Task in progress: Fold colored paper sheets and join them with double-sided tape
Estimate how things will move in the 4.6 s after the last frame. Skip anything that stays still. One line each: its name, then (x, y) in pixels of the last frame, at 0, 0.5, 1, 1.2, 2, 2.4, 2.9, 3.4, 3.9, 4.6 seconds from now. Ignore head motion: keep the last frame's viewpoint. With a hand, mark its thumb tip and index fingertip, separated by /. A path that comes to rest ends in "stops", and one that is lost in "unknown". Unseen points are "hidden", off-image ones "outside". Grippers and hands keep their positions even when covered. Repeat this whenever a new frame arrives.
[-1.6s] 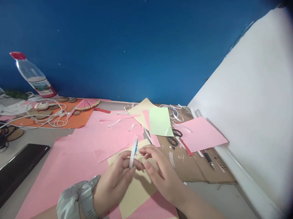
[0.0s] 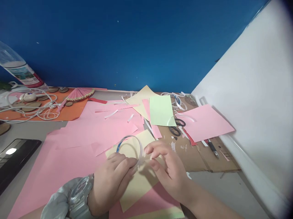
thin double-sided tape roll: (130, 151) (115, 134) (103, 136) (103, 134) (103, 147) (101, 146) (99, 147) (97, 148) stops
left hand: (132, 166)/(136, 166) (119, 148)/(121, 149) (109, 145)/(110, 145) (108, 145)/(110, 146) (111, 152)/(106, 161) (109, 151)/(103, 160) (105, 155)/(99, 161) (103, 156)/(99, 162) (100, 155)/(93, 163) (102, 153)/(96, 161)
right hand: (151, 161)/(150, 161) (165, 137)/(167, 138) (155, 140)/(156, 142) (156, 138)/(157, 140) (149, 128)/(151, 131) (149, 126)/(151, 130) (149, 128)/(151, 131) (149, 127)/(150, 131) (149, 127)/(150, 130) (148, 123)/(149, 120)

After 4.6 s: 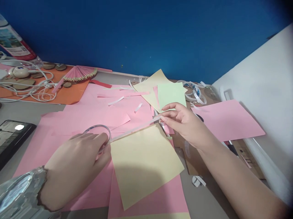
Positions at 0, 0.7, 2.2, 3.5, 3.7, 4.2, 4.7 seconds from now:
thin double-sided tape roll: (96, 139) (95, 140) (96, 138) (94, 139) (94, 140) (94, 128) (109, 103)
left hand: (104, 145)/(97, 155) (103, 147)/(95, 157) (105, 145)/(97, 155) (103, 146)/(96, 156) (103, 147)/(96, 157) (106, 136)/(101, 141) (110, 123)/(115, 123)
right hand: (162, 116)/(162, 111) (162, 120)/(156, 118) (158, 123)/(162, 125) (156, 123)/(162, 128) (156, 123)/(161, 127) (175, 112)/(176, 117) (185, 206)/(180, 208)

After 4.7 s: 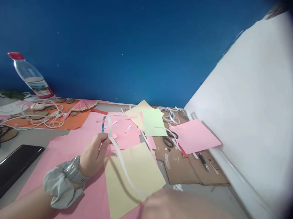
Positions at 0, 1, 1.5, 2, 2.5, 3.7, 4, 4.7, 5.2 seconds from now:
thin double-sided tape roll: (107, 127) (109, 130) (108, 127) (112, 131) (111, 132) (112, 136) (112, 134) (113, 134) (114, 132)
black-handled scissors: (168, 138) (188, 126) (192, 113) (148, 139) (140, 144) stops
left hand: (106, 141)/(110, 140) (106, 140)/(110, 142) (106, 137)/(111, 136) (110, 146)/(113, 142) (108, 146)/(111, 145) (113, 148)/(116, 148) (111, 147)/(115, 148) (113, 146)/(115, 146) (113, 144)/(117, 144)
right hand: (154, 194)/(153, 200) (192, 126)/(188, 126) (183, 123)/(182, 120) (153, 141)/(152, 135) (148, 147)/(145, 140) (149, 147)/(146, 143) (149, 147)/(145, 143) (146, 147)/(144, 141) (146, 148)/(144, 143)

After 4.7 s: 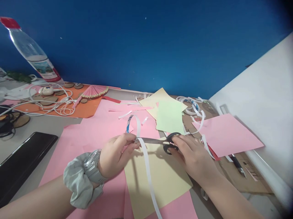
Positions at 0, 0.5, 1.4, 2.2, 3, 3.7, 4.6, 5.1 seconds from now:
black-handled scissors: (162, 142) (161, 141) (155, 142) (154, 144) (155, 145) (155, 144) (153, 148) (155, 151)
left hand: (134, 143)/(136, 143) (134, 140)/(139, 140) (132, 136)/(137, 135) (132, 134)/(136, 138) (133, 135)/(137, 139) (134, 135)/(136, 141) (136, 137)/(139, 141) (136, 137)/(139, 142)
right hand: (171, 145)/(170, 138) (170, 145)/(168, 139) (163, 149)/(165, 146) (163, 151)/(164, 152) (162, 152)/(162, 152) (164, 152)/(165, 154) (161, 157)/(164, 154) (163, 162)/(170, 162)

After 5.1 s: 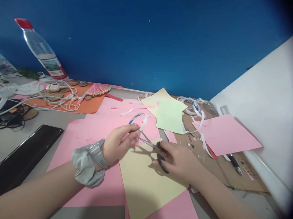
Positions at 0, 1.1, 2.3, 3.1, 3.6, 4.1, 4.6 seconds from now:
right hand: (162, 157)/(168, 157) (163, 159)/(171, 159) (166, 149)/(167, 151) (164, 152)/(168, 153) (168, 149)/(170, 152) (164, 154)/(168, 154) (162, 159)/(165, 154)

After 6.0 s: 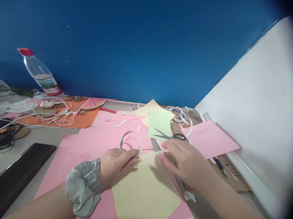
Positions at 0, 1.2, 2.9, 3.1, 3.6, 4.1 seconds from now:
thin double-sided tape roll: (131, 145) (129, 138) (121, 135) stops
cut strip of white tape: hidden (185, 129) (167, 211) (164, 204) (177, 208) (166, 208)
left hand: (137, 159)/(138, 155) (131, 153)/(135, 151) (140, 218)/outside (131, 210)/outside (124, 196)/(130, 175) (125, 207)/(127, 217)
right hand: (163, 152)/(163, 148) (218, 131)/(205, 122) (216, 207)/outside (213, 201)/(210, 203) (214, 214)/outside unknown

